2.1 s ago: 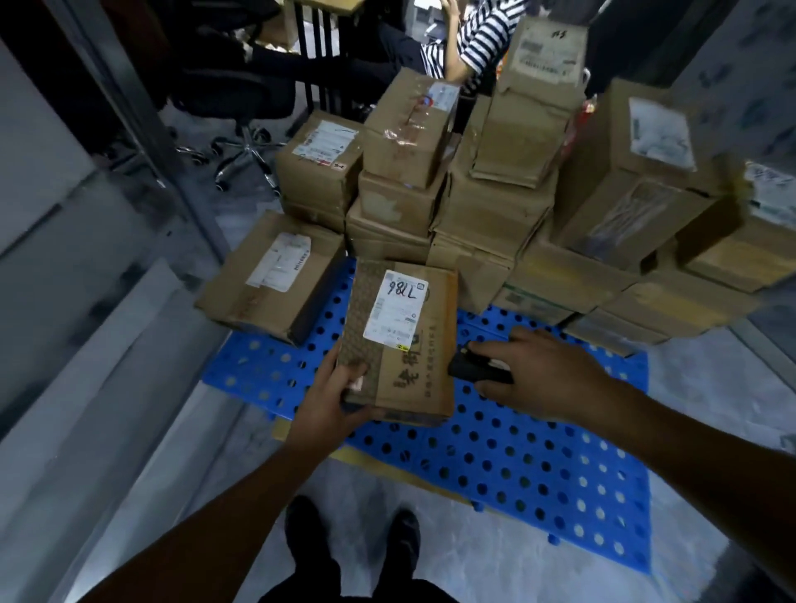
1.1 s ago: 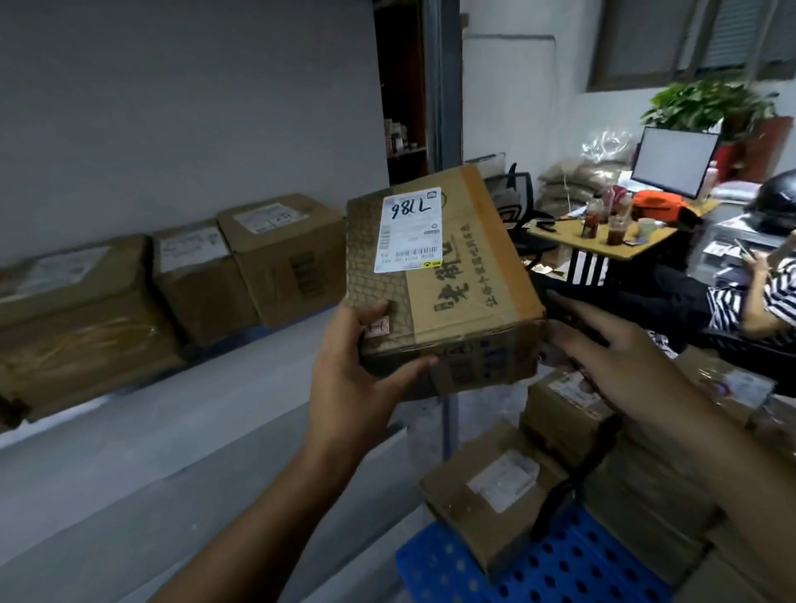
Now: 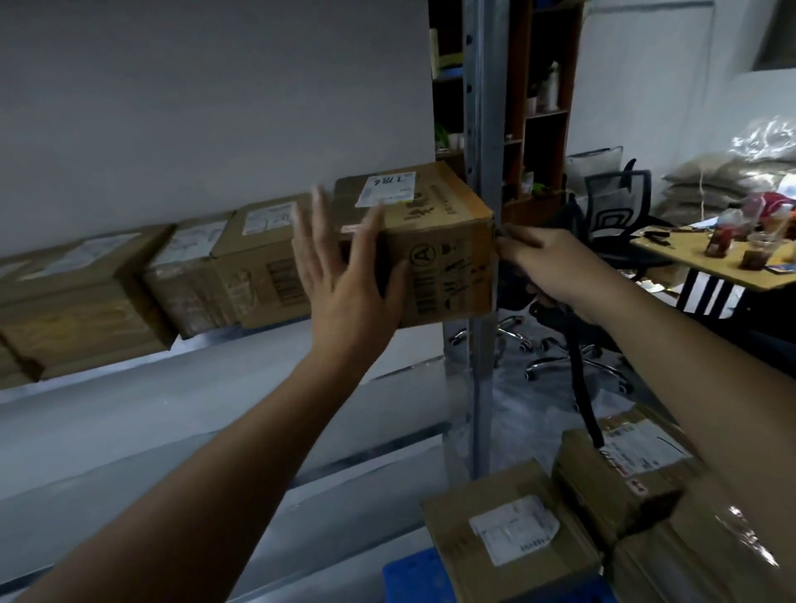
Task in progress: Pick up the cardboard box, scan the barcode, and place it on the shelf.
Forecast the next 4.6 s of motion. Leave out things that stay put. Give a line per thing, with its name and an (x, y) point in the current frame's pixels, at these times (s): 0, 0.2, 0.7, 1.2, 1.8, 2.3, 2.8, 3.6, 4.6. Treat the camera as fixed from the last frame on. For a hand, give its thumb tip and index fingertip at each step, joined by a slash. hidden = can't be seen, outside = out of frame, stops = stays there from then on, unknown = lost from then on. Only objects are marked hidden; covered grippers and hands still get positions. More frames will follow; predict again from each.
black handheld barcode scanner: (510, 241) (507, 234) (524, 259) (557, 447) outside outside outside outside outside
cardboard box with Chinese print and orange edge: (417, 242) (417, 231) (419, 227) (438, 260) stops
flat cardboard box with clear tape: (512, 537) (512, 537) (512, 537) (509, 539) (501, 566) (474, 588) outside outside outside
left hand: (407, 264)/(380, 207) (446, 277)/(392, 197) (462, 271)/(394, 180) (482, 530)/(476, 471) outside/(450, 539) outside/(426, 576) outside outside outside
right hand: (494, 230)/(490, 215) (493, 227)/(488, 225) (508, 267)/(525, 239) (545, 456)/(567, 423) outside outside outside outside outside

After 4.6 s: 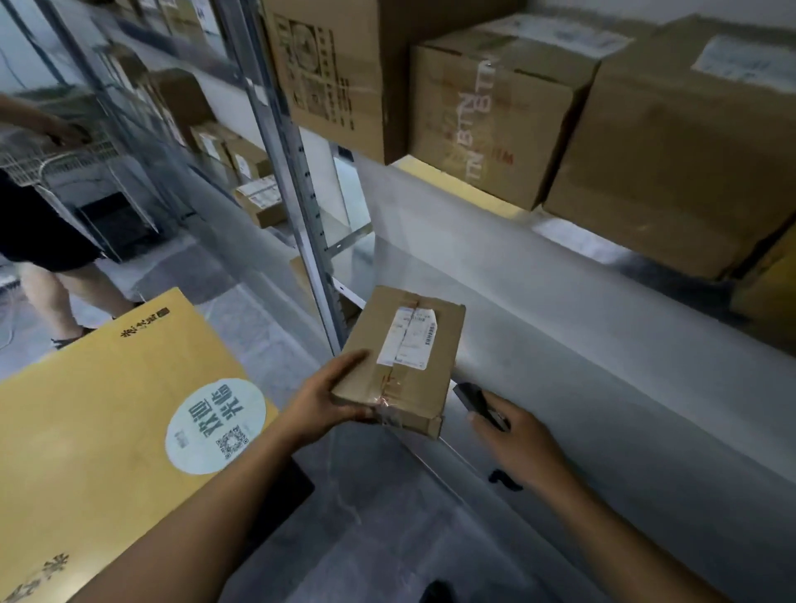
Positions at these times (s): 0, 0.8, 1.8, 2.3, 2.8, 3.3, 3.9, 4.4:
black handheld barcode scanner: (480, 405) (394, 278) outside hidden hidden hidden hidden hidden
flat cardboard box with clear tape: (403, 357) (327, 226) (400, 348) stops
left hand: (375, 416)/(367, 350) (357, 307)/(350, 270) outside unknown
right hand: (470, 410)/(469, 389) (384, 276)/(395, 275) outside unknown

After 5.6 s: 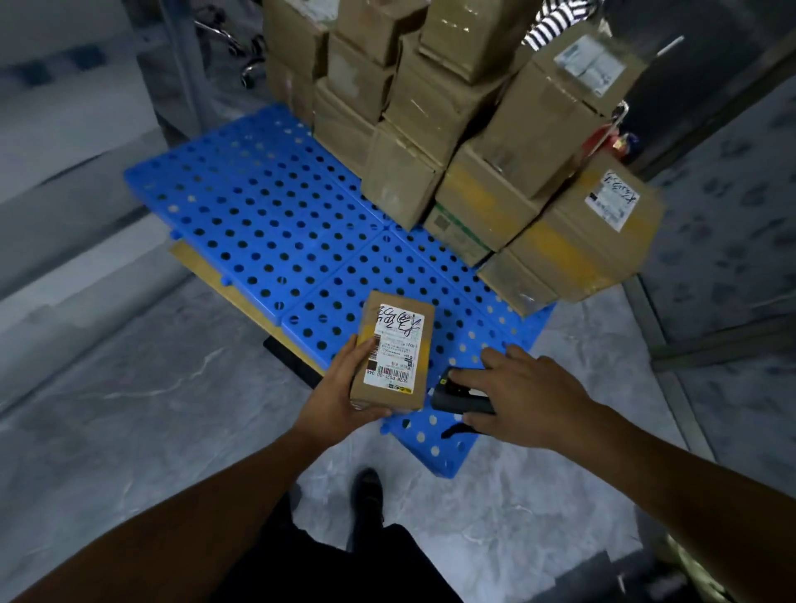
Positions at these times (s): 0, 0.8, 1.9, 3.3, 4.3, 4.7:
black handheld barcode scanner: (460, 395) (309, 347) hidden hidden outside (456, 424)
small narrow cardboard box with yellow tape: (393, 352) (216, 373) hidden hidden hidden hidden
left hand: (396, 409)/(374, 335) (278, 437)/(174, 385) unknown
right hand: (462, 411)/(449, 364) (303, 364)/(298, 320) unknown

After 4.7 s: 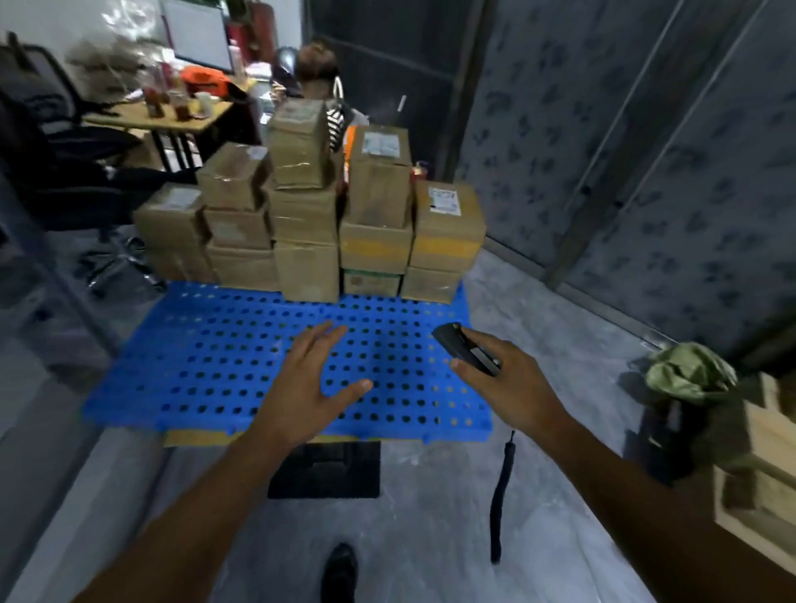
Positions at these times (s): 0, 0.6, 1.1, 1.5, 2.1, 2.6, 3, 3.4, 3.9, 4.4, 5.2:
black handheld barcode scanner: (466, 349) (524, 241) (508, 227) (516, 227) (546, 333) (508, 360) (508, 348) (484, 333) (361, 410) outside hidden
medium cardboard box with yellow tape stripe: (446, 226) (463, 197) (469, 207) (473, 213) (485, 314) (458, 360) (452, 354) (425, 345) (305, 461) outside hidden
left hand: (368, 379)/(346, 323) (470, 229)/(452, 200) (465, 243)/(456, 219) (471, 247)/(451, 221) (490, 372)/(461, 342) (466, 419)/(438, 386) (459, 411)/(435, 380) (442, 400)/(411, 378) (348, 512)/(296, 515) outside unknown
right hand: (455, 361)/(462, 325) (515, 243)/(520, 233) (505, 229)/(499, 220) (514, 227)/(512, 221) (546, 340)/(533, 323) (516, 372)/(495, 343) (516, 357)/(489, 337) (489, 343)/(470, 320) (365, 420)/(340, 402) outside unknown

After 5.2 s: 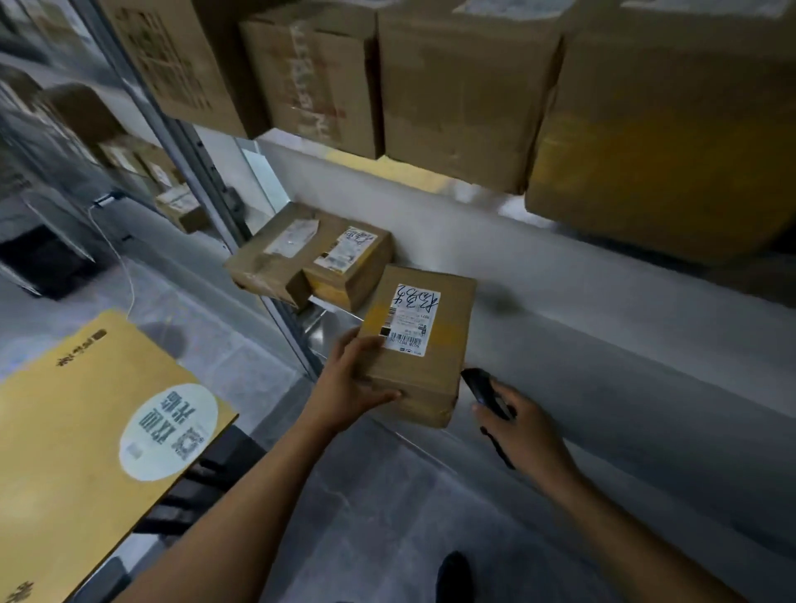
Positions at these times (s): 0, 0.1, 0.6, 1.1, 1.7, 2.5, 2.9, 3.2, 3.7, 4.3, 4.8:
black handheld barcode scanner: (486, 393) (473, 370) (442, 332) (567, 491) hidden hidden hidden hidden hidden hidden hidden
medium cardboard box with yellow tape stripe: (417, 342) (412, 319) (402, 289) (391, 288) stops
left hand: (401, 395)/(383, 340) (394, 368)/(375, 318) (372, 319)/(358, 275) (485, 409)/(498, 337) unknown
right hand: (473, 401)/(479, 379) (460, 377)/(464, 358) (428, 336)/(442, 318) (538, 490)/(578, 468) unknown

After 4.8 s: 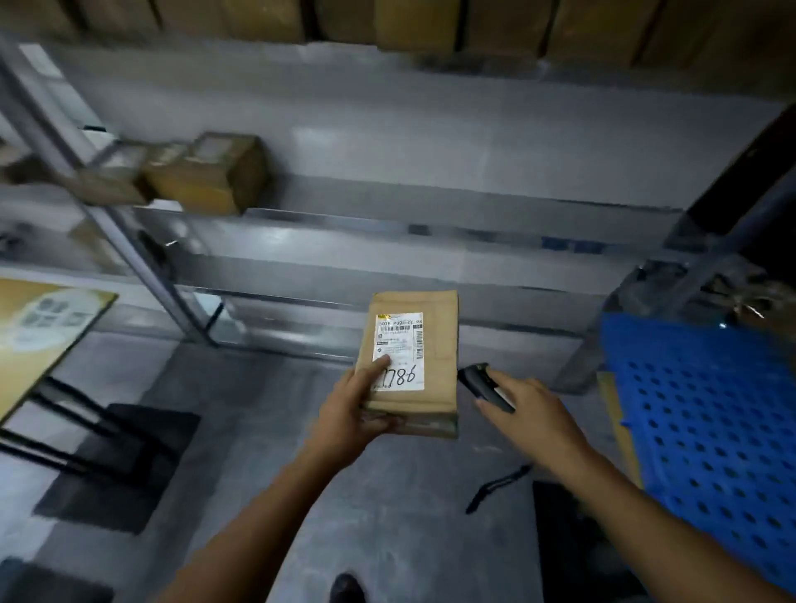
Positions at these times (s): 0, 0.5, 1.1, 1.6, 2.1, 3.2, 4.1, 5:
black handheld barcode scanner: (486, 388) (338, 243) (306, 179) (324, 181) (562, 296) outside outside outside
small cardboard box marked 7786: (409, 361) (290, 230) (271, 170) (270, 167) hidden hidden hidden hidden
left hand: (398, 424)/(388, 360) (280, 265)/(268, 222) (286, 197)/(271, 168) (297, 188)/(285, 167) (503, 259)/(513, 232) outside outside outside
right hand: (478, 402)/(485, 368) (329, 246)/(336, 236) (299, 179)/(304, 176) (315, 181)/(330, 175) (543, 292)/(586, 288) outside outside outside

